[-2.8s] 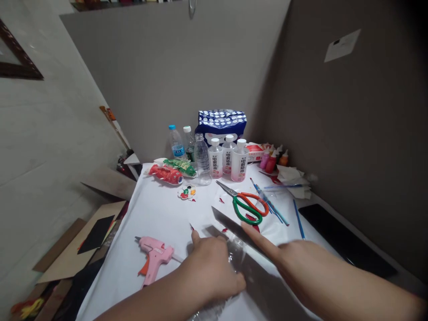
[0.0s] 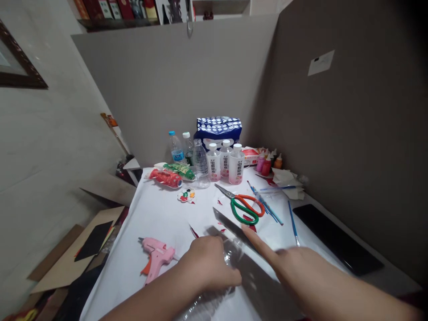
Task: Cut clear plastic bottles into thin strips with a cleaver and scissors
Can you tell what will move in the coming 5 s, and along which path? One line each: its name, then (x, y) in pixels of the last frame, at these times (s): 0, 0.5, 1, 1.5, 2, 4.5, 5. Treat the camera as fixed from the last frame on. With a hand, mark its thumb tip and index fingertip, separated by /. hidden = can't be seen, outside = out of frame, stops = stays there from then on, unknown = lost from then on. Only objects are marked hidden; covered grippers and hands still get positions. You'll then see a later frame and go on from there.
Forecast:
steel cleaver with black handle: (236, 229) (217, 217) (231, 221) (248, 224) (247, 235) (217, 216) (213, 216)
right hand: (293, 281)/(243, 229) (260, 252)/(222, 211) unknown

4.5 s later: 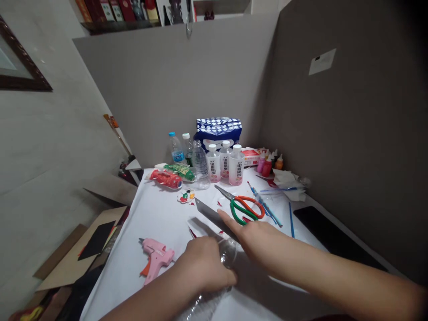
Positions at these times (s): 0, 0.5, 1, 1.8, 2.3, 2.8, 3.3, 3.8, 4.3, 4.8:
steel cleaver with black handle: (216, 218) (211, 218) (224, 225) (211, 217) (239, 221) (265, 225) (267, 212) (272, 211) (277, 207) (278, 206)
large clear plastic bottle: (209, 285) (209, 287) (209, 288) (207, 287) (215, 278) (215, 275) (210, 285) (202, 285) (204, 261) (186, 232)
left hand: (231, 276)/(217, 261) (230, 279)/(219, 265) (234, 278)/(220, 260) (229, 280)/(218, 267) (236, 276)/(219, 257) (232, 275)/(217, 263) (237, 249)/(236, 252) (218, 231)/(229, 243) (205, 221)/(219, 212) (183, 190)/(198, 195)
right hand: (263, 253)/(223, 212) (258, 251)/(218, 212) (268, 260)/(225, 218) (248, 252)/(216, 211) unknown

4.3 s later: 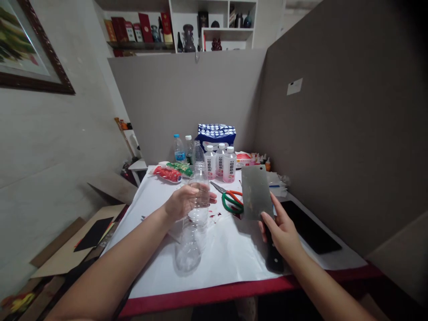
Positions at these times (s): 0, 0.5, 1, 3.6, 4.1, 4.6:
steel cleaver with black handle: (257, 193) (258, 193) (251, 201) (234, 237) stops
large clear plastic bottle: (194, 219) (182, 200) (175, 192) (168, 184) (165, 182) (164, 183)
clear zip bag with blue strip: (276, 188) (276, 188) (276, 188) (268, 186) (258, 196) hidden
left hand: (197, 191)/(209, 188) (183, 170)/(194, 176) (172, 163)/(185, 169) (163, 160)/(168, 159) (160, 160)/(169, 159) (158, 159)/(168, 159)
right hand: (263, 210)/(271, 192) (263, 212)/(272, 194) (258, 214)/(262, 197) (251, 167)/(252, 164) (248, 188)/(250, 184) (255, 195)/(257, 193)

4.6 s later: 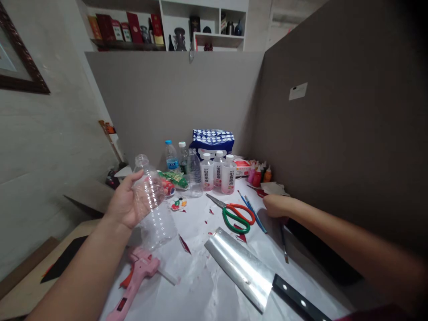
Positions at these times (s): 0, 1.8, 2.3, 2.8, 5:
steel cleaver with black handle: (241, 267) (241, 267) (239, 267) (245, 242) (225, 233)
large clear plastic bottle: (152, 205) (157, 209) (157, 233) (159, 259) (187, 293)
left hand: (145, 175)/(158, 174) (154, 179)/(161, 176) (171, 192)/(171, 189) (190, 215)/(190, 220) (219, 276)/(205, 265)
right hand: (259, 211)/(260, 207) (313, 299)/(293, 270) (281, 293)/(260, 266) (278, 259)/(264, 242) (260, 255)/(226, 220)

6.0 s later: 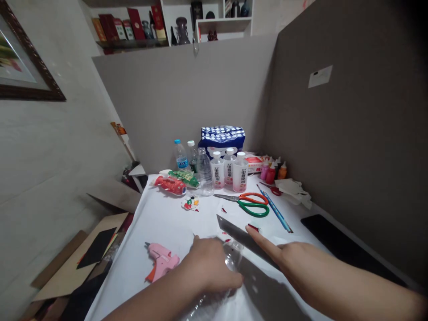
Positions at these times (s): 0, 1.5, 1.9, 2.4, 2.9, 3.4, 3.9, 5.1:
steel cleaver with black handle: (242, 238) (234, 231) (219, 222) (223, 224) (226, 225) (231, 229) (251, 243) (230, 227)
large clear plastic bottle: (213, 287) (206, 297) (207, 297) (207, 298) (206, 299) (209, 298) (210, 298) (214, 302)
left hand: (244, 277)/(227, 267) (244, 279)/(225, 266) (244, 278)/(223, 271) (242, 279)/(224, 269) (242, 281)/(225, 271) (244, 283)/(226, 270) (246, 284)/(227, 269) (248, 294)/(230, 277)
right hand: (302, 281)/(247, 229) (277, 265)/(237, 222) (253, 241)/(218, 210) (259, 245)/(221, 212) (257, 242)/(224, 210) (268, 248)/(229, 215) (293, 268)/(247, 224) (265, 252)/(230, 216)

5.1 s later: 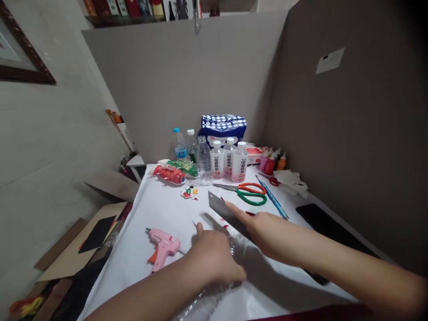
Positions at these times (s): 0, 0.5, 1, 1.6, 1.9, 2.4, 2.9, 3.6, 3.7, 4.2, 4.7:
steel cleaver with black handle: (229, 214) (251, 231) (255, 234) (235, 219) (230, 217) (229, 215) (244, 231) (239, 226) stops
left hand: (244, 274)/(227, 259) (246, 270)/(229, 255) (247, 274)/(231, 255) (246, 273)/(229, 257) (246, 275)/(229, 258) (244, 273)/(226, 257) (245, 271)/(224, 258) (242, 252)/(223, 246) (242, 252)/(223, 247) (238, 253)/(221, 244) (239, 253)/(221, 243)
right hand: (263, 237)/(230, 204) (288, 258)/(248, 215) (298, 264)/(254, 217) (285, 253)/(235, 210) (283, 258)/(232, 212) (273, 247)/(231, 205) (289, 262)/(244, 217) (284, 260)/(242, 216) (283, 260)/(242, 216) (282, 257)/(243, 215) (279, 258)/(244, 216)

